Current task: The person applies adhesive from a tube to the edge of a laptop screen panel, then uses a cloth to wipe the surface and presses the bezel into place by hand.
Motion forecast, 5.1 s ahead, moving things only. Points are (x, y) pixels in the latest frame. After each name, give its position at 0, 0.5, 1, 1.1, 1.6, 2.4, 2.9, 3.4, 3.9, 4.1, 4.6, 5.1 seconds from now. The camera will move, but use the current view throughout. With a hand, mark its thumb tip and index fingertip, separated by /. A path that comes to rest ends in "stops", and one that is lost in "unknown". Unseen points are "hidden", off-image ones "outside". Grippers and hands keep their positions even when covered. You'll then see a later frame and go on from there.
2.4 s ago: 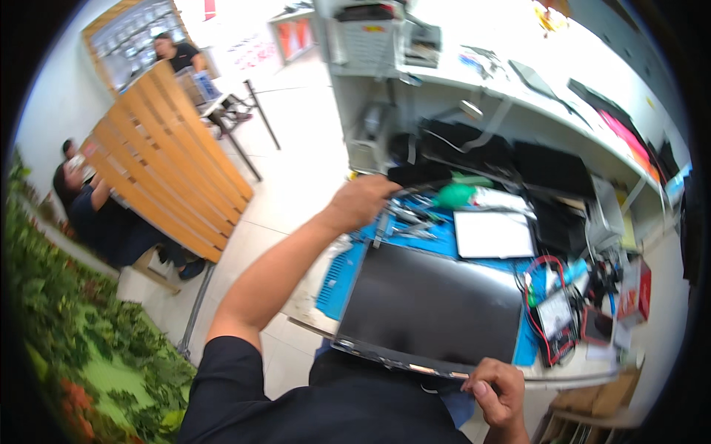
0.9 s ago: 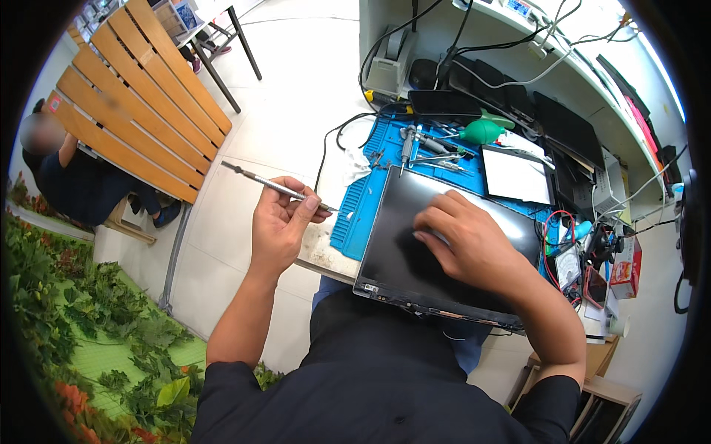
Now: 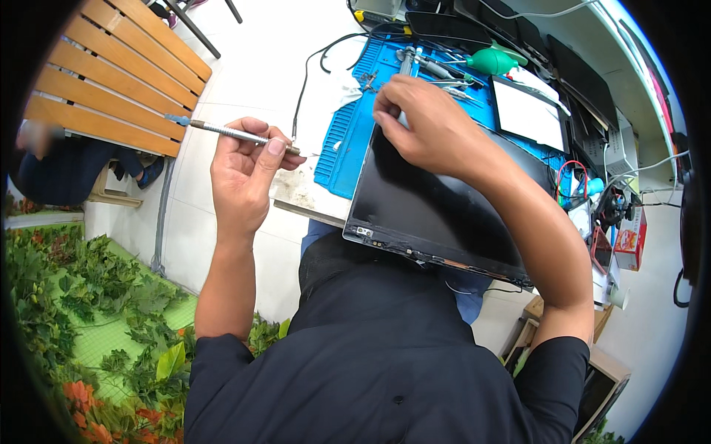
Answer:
metal double-ended pry tool: (239, 134) (325, 165) (385, 207) (383, 204) (373, 186) (372, 190) (302, 146) (314, 131) (335, 231) (339, 244) (351, 256) (359, 262)
tiny translucent tape scrap: hidden (415, 238) (400, 224) (400, 225) (397, 217) (398, 221) (438, 204) hidden hidden hidden hidden hidden
left hand: (278, 140)/(266, 123) (350, 212)/(360, 203) (390, 228)/(388, 219) (391, 225)/(385, 218) (393, 212)/(387, 213) (385, 216)/(377, 215) (317, 166)/(313, 178) (328, 152)/(326, 160) (346, 239)/(344, 236) (351, 248)/(350, 239) (354, 258)/(358, 247) (350, 261)/(362, 247)
right hand: (385, 117)/(389, 115) (421, 241)/(422, 238) (402, 226)/(404, 234) (404, 224)/(402, 235) (400, 229)/(396, 225) (412, 228)/(409, 229) (446, 210)/(448, 212) (489, 100)/(488, 98) (426, 277)/(425, 253) (407, 271)/(406, 246) (403, 267)/(391, 247) (399, 267)/(387, 247)

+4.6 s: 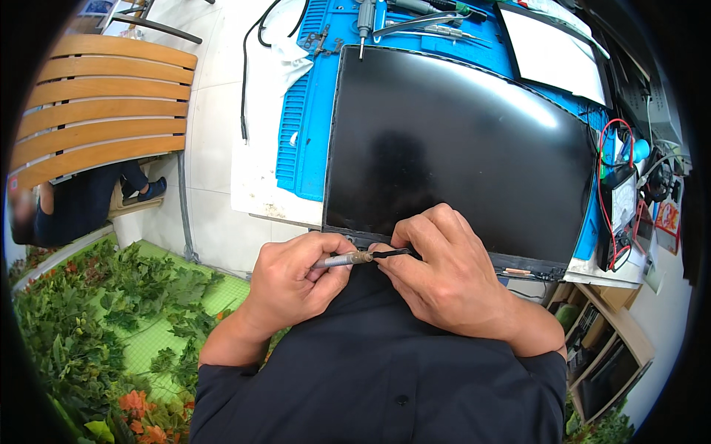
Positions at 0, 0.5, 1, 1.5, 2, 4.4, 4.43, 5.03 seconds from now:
metal double-ended pry tool: (339, 261) (347, 268) (333, 253) (230, 235) (257, 244) (273, 263) (273, 264) (255, 248)
left hand: (344, 262)/(345, 251) (339, 266)/(349, 251) (335, 264)/(346, 245) (251, 242)/(295, 242) (310, 248)/(302, 237) (337, 262)/(317, 248) (337, 262)/(316, 248) (303, 249)/(293, 239)

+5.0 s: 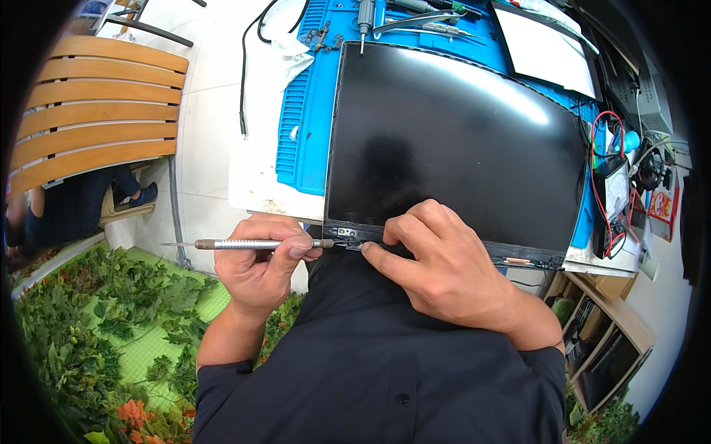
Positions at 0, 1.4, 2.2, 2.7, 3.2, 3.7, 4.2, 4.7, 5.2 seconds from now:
metal double-ended pry tool: (256, 244) (268, 254) (263, 249) (264, 248) (266, 253) (272, 255) (263, 251) (264, 250) (209, 192)
left hand: (305, 244)/(295, 235) (330, 254)/(312, 242) (315, 252)/(302, 237) (314, 252)/(300, 238) (325, 255)/(306, 241) (328, 256)/(309, 241) (316, 251)/(300, 238) (319, 250)/(303, 238) (232, 185)/(232, 166)

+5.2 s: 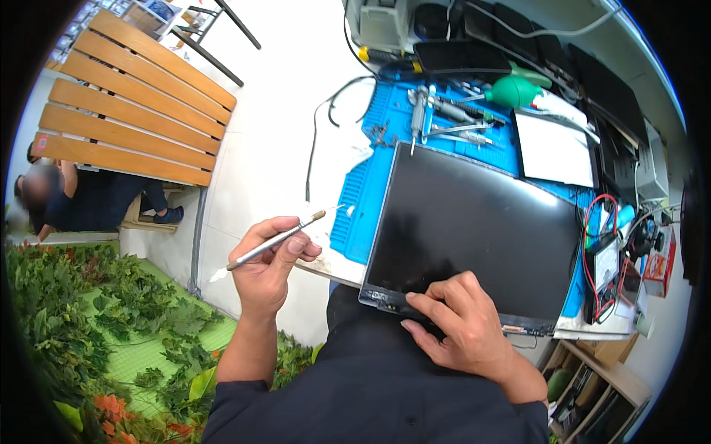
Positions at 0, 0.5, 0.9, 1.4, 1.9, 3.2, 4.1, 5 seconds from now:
metal double-ended pry tool: (272, 242) (273, 228) (319, 206) (333, 201) (314, 204) (294, 187) (311, 193) (337, 199)
small white adhesive strip: (350, 210) (350, 210) (350, 210) (353, 214) (355, 218) (377, 197) (346, 209) (384, 243)
left hand: (294, 242)/(294, 225) (303, 227)/(301, 216) (332, 214)/(326, 211) (347, 212)/(340, 212) (346, 217)/(349, 221) (316, 197)/(316, 202) (336, 207)/(336, 210) (345, 210)/(339, 210)
right hand: (414, 324)/(414, 300) (441, 315)/(441, 294) (483, 304)/(483, 280) (440, 272)/(437, 250) (366, 230)/(371, 230) (396, 205)/(405, 205) (355, 219)/(359, 207) (400, 250)/(402, 244)

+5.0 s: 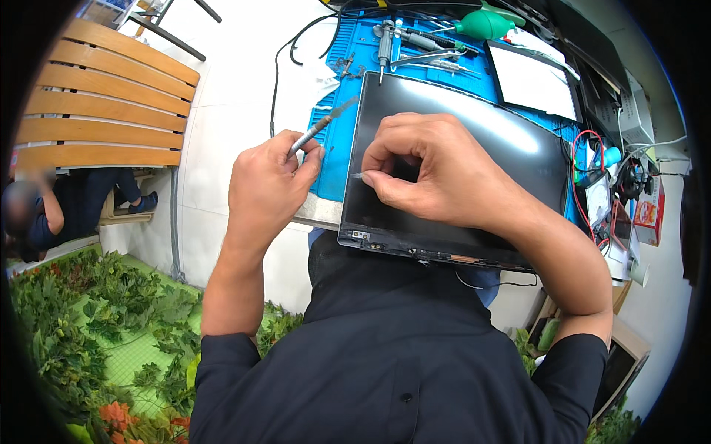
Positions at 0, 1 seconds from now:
metal double-ended pry tool: (304, 139) (276, 160)
small white adhesive strip: (359, 175) (396, 227)
left hand: (313, 149)/(308, 151) (281, 159)/(293, 157)
right hand: (377, 177)/(378, 172) (414, 231)/(414, 225)

